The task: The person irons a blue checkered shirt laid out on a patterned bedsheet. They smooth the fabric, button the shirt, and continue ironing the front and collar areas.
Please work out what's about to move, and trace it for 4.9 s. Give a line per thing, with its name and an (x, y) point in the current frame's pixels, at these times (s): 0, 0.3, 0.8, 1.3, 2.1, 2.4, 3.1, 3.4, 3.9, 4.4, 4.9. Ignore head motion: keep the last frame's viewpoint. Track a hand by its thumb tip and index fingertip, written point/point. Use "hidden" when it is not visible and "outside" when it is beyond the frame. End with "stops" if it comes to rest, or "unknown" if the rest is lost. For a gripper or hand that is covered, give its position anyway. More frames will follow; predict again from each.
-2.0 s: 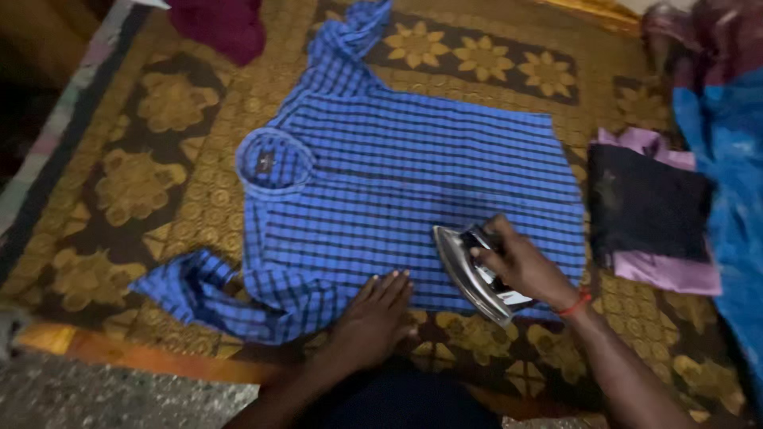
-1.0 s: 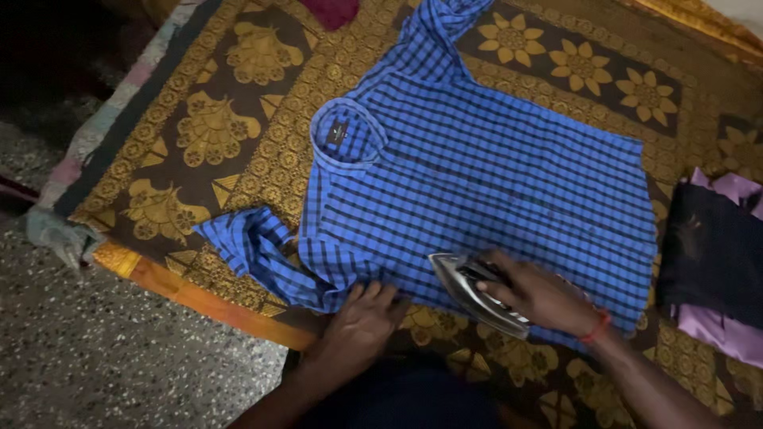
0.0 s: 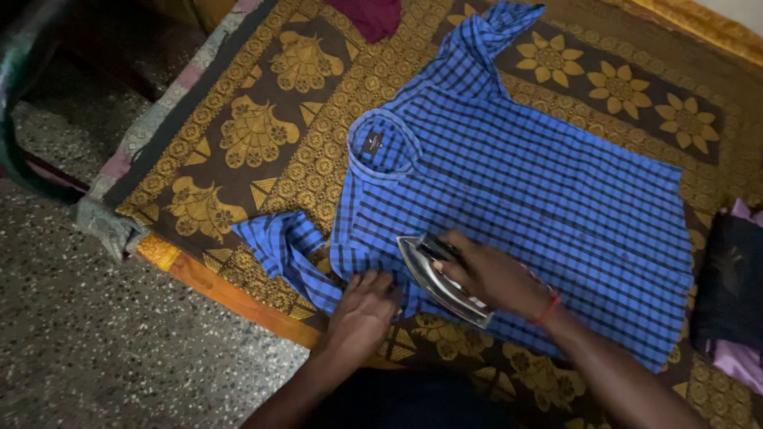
silver clothes iron with black handle: (445, 278) (409, 250) (369, 226) (379, 224) (412, 210) (415, 206) (478, 295) (488, 296) (476, 263) (523, 304) (517, 278)
left hand: (384, 309)/(396, 295) (390, 311)/(395, 294) (392, 314)/(397, 301) (357, 270)/(358, 261) (360, 271)/(364, 247) (365, 271)/(377, 244) (383, 236)/(404, 212) (418, 219)/(432, 190) (422, 216)/(425, 187) (426, 216)/(430, 186) (428, 219)/(431, 188)
right hand: (439, 266)/(439, 251) (400, 237)/(404, 218) (349, 210)/(353, 191) (365, 205)/(367, 184) (395, 188)/(400, 173) (399, 187)/(404, 172) (468, 269)/(468, 253) (484, 284)/(483, 248) (471, 235)/(472, 212) (522, 283)/(520, 257) (513, 253)/(520, 227)

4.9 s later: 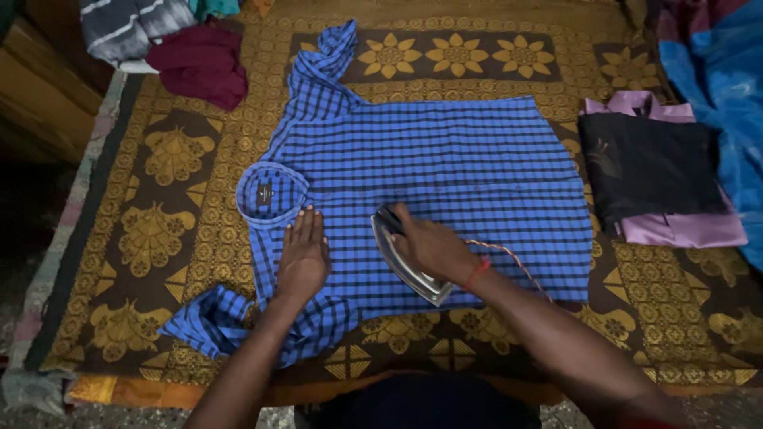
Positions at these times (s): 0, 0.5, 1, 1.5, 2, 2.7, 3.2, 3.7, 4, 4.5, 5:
silver clothes iron with black handle: (409, 255) (446, 266) (439, 236) (477, 251) (480, 234) (521, 242) (554, 248) (571, 252) (595, 244) (595, 254) (597, 245)
left hand: (323, 239)/(315, 211) (393, 246)/(378, 216) (397, 248)/(379, 216) (439, 233)/(424, 199) (439, 236)/(429, 203) (445, 236)/(433, 203) (448, 234)/(435, 201) (501, 249)/(496, 208) (507, 263)/(501, 225) stops
right hand: (394, 236)/(393, 211) (443, 247)/(445, 221) (428, 217)/(435, 190) (475, 230)/(485, 204) (477, 212)/(489, 189) (521, 214)/(535, 193) (558, 221)/(578, 199) (578, 227)/(602, 205) (604, 216)/(632, 205) (607, 225)/(644, 211) (610, 217)/(635, 204)

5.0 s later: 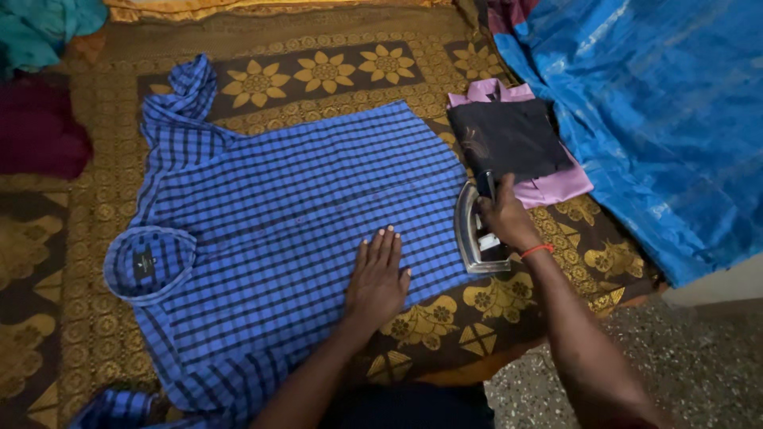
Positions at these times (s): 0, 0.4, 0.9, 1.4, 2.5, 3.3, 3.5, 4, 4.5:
silver clothes iron with black handle: (480, 226) (486, 257) (379, 306) (439, 285) (439, 272) (441, 187) (436, 180) (443, 179) (452, 182)
left hand: (410, 269)/(395, 234) (355, 310)/(331, 271) (294, 338)/(262, 308) (297, 341)/(261, 313) (332, 285)/(295, 249) (399, 225)/(388, 196) stops
right hand: (482, 200)/(498, 184) (482, 247)/(477, 220) (365, 308)/(360, 287) (429, 287)/(424, 267) (428, 251)/(426, 250) (437, 157)/(445, 147) (432, 149)/(438, 136) (439, 147)/(451, 133) (449, 150)/(468, 126)

